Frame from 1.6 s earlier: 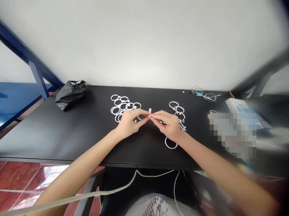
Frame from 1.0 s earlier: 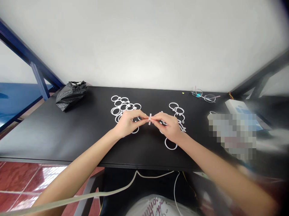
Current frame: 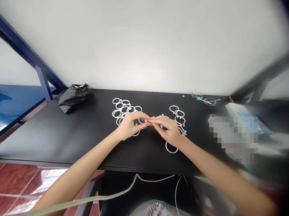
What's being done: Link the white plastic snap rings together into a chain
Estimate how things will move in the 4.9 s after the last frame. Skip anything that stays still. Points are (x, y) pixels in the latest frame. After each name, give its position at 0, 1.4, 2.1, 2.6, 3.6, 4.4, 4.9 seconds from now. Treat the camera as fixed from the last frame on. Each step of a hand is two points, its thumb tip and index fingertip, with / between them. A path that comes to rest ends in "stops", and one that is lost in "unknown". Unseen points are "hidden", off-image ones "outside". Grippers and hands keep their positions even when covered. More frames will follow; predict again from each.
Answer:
white plastic snap ring: (147, 121) (131, 110) hidden hidden hidden hidden hidden
white plastic snap ring: (174, 109) (174, 109) (171, 113) (170, 115) (172, 110) (150, 116) (145, 120)
left hand: (151, 124)/(152, 122) (133, 112)/(134, 107) (132, 110)/(132, 108) (132, 109)/(134, 109) (138, 111)/(141, 111) (148, 114)/(146, 120) (147, 115)/(149, 115)
right hand: (155, 123)/(148, 123) (150, 127)/(145, 123) (162, 114)/(167, 106) (166, 114)/(164, 117) (166, 108)/(166, 107) (155, 121)/(155, 114) (154, 123)/(151, 123)

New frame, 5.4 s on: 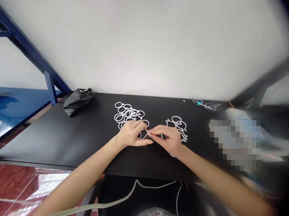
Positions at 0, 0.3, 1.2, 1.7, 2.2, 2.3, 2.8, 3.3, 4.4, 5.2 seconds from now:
white plastic snap ring: (144, 133) (144, 132) (131, 115) hidden hidden hidden hidden hidden hidden hidden
white plastic snap ring: hidden hidden hidden hidden (176, 118) (176, 118) (172, 119) (169, 114) hidden (159, 123)
left hand: (153, 142)/(145, 131) (147, 136)/(144, 134) (142, 121)/(133, 117) (141, 119)/(135, 116) (144, 112)/(141, 113) (154, 115)/(151, 116) (168, 125)/(167, 125) (170, 121)/(167, 113) (161, 126)/(160, 129) (161, 123)/(158, 125)
right hand: (150, 135)/(148, 135) (151, 136)/(146, 136) (162, 119)/(162, 116) (167, 118)/(164, 118) (174, 115)/(174, 114) (174, 116)/(173, 114) (173, 116)/(172, 116) (173, 111)/(171, 114) (160, 119)/(168, 129) (162, 116)/(168, 127)

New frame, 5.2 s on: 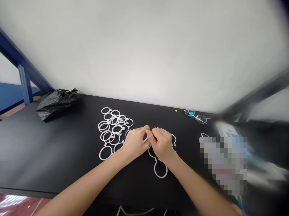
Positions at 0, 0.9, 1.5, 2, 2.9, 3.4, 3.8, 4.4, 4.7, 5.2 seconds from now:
white plastic snap ring: (146, 137) (147, 138) (148, 139) (147, 138) (146, 134) (145, 134) (141, 130) hidden hidden hidden
white plastic snap ring: hidden hidden hidden hidden hidden hidden (158, 133) (154, 128) (146, 124) (142, 126)
left hand: (148, 136)/(144, 139) (147, 135)/(145, 141) (148, 136)/(148, 140) (147, 135)/(146, 141) (147, 134)/(147, 136) (145, 133)/(142, 138) (143, 128)/(141, 129) (142, 126)/(145, 124) (147, 121)/(147, 115) (141, 118)/(144, 136)
right hand: (148, 131)/(155, 143) (150, 130)/(154, 143) (151, 130)/(156, 143) (149, 130)/(154, 143) (150, 130)/(152, 141) (149, 131)/(153, 141) (154, 126)/(154, 129) (152, 130)/(149, 127) (149, 131)/(147, 132) (148, 133)/(146, 131)

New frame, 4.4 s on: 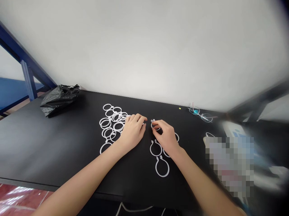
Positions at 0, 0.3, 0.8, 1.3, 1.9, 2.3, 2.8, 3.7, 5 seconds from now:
white plastic snap ring: (156, 125) (148, 121) (144, 124) hidden hidden hidden hidden hidden hidden
white plastic snap ring: (156, 149) (156, 149) (156, 149) (156, 149) (156, 149) (154, 143) (151, 136) (148, 123) hidden
left hand: (144, 123)/(147, 122) (149, 118)/(150, 112) (143, 115)/(146, 134) (148, 123)/(145, 137) (147, 121)/(143, 133) (146, 123)/(141, 129) (144, 124)/(142, 125) (148, 117)/(151, 116) (145, 122)/(141, 134)
right hand: (155, 127)/(151, 125) (152, 129)/(149, 130) (150, 131)/(148, 129) (149, 130)/(146, 133) (149, 130)/(150, 133) (138, 147)/(149, 152) (146, 136)/(146, 139) (151, 129)/(150, 125) (146, 136)/(141, 138)

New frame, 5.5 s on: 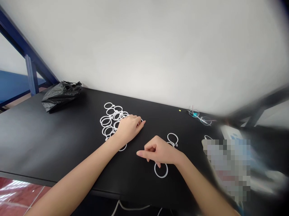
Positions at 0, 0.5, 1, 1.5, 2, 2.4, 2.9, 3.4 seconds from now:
white plastic snap ring: (161, 169) (160, 160) (155, 147) (150, 133) (150, 130) (146, 126) (146, 126) hidden
left hand: (145, 121)/(138, 127) (141, 120)/(138, 122) (143, 119)/(143, 121) (149, 126)/(148, 129) (151, 124)/(152, 126) (149, 117)/(149, 122) (154, 123)/(150, 128) (152, 122)/(146, 133)
right hand: (138, 154)/(152, 162) (143, 139)/(148, 145) (143, 140)/(149, 145) (152, 133)/(147, 131) (155, 126)/(152, 127) (153, 128)/(151, 124) (152, 129)/(149, 129) (151, 131)/(148, 131)

